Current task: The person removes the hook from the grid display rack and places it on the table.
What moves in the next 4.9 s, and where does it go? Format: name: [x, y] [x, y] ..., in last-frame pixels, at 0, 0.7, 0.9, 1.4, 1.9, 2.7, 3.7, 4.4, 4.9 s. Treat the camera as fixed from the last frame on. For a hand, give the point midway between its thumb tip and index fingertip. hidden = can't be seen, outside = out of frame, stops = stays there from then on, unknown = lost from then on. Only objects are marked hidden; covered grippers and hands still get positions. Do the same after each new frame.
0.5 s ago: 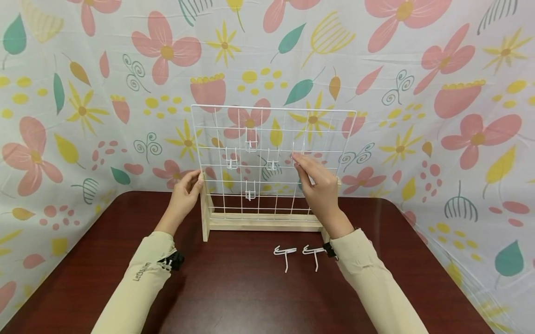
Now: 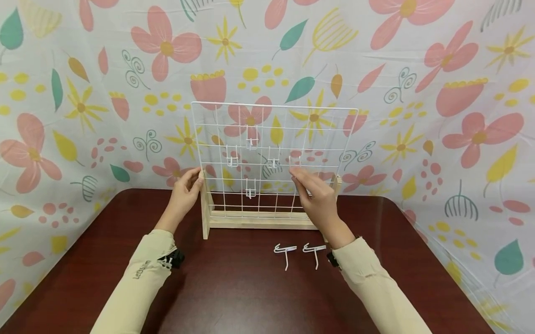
white metal display hook: [294, 164] [283, 185] [279, 191] [270, 203] [266, 214] [260, 231] [256, 243] [257, 247] [255, 248]
right hand: [301, 175] [289, 196] [285, 203] [277, 215] [274, 228] [271, 244] [266, 258] [266, 263] [265, 263]

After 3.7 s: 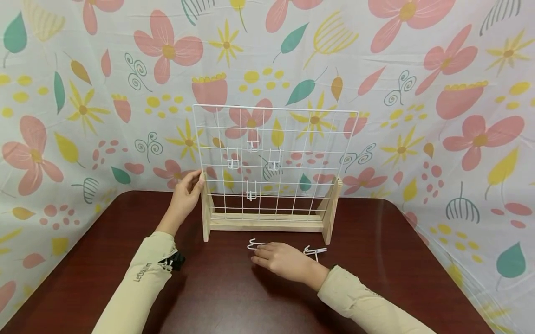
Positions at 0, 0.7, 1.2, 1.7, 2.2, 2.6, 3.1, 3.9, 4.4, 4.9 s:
right hand: [266, 260] [267, 265] [266, 265] [265, 268] [261, 276] [262, 277] [264, 259] [269, 215] [283, 189] [286, 171]

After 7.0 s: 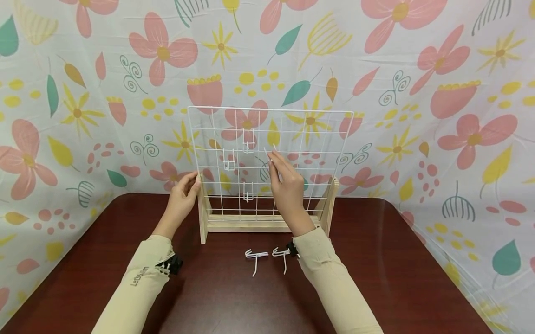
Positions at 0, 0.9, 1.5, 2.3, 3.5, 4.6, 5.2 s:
white metal display hook: [270, 154] [273, 152] [274, 159] [268, 173] [248, 193] [233, 214] [231, 226]
right hand: [277, 159] [278, 159] [280, 169] [274, 185] [256, 204] [243, 227] [243, 239]

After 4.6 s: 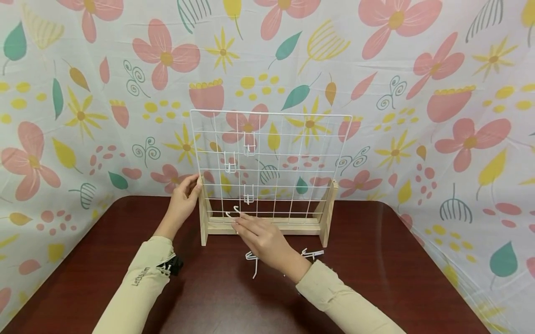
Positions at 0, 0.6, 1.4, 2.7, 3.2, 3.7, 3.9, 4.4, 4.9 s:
white metal display hook: [234, 215] [232, 227] [226, 239] [225, 251] [224, 252] [224, 253] stops
right hand: [244, 228] [244, 240] [237, 253] [237, 263] [234, 265] [232, 268] [233, 270] [232, 273] [229, 274]

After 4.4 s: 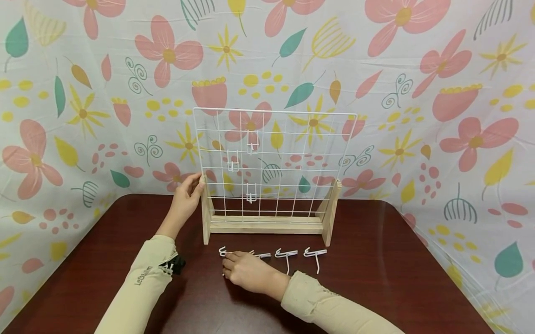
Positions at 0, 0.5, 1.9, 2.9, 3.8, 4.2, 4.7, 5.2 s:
right hand: [235, 272] [231, 273] [257, 210] [257, 197] [256, 196] [256, 194] [256, 194] [262, 198]

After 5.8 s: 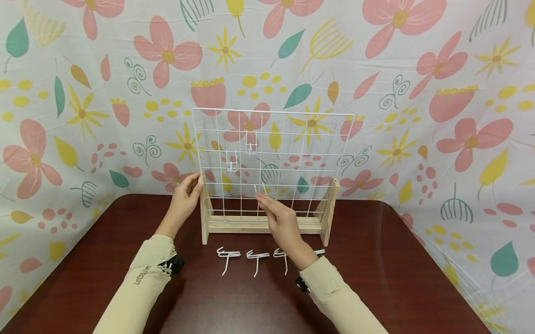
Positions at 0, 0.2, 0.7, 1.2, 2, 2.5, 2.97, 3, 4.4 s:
white metal display hook: [260, 193] [263, 195] [270, 201] [281, 209] [291, 221] [295, 230] [300, 239] [300, 239] [302, 263]
right hand: [267, 202] [270, 204] [277, 211] [290, 219] [302, 232] [309, 240] [314, 249] [314, 249] [315, 275]

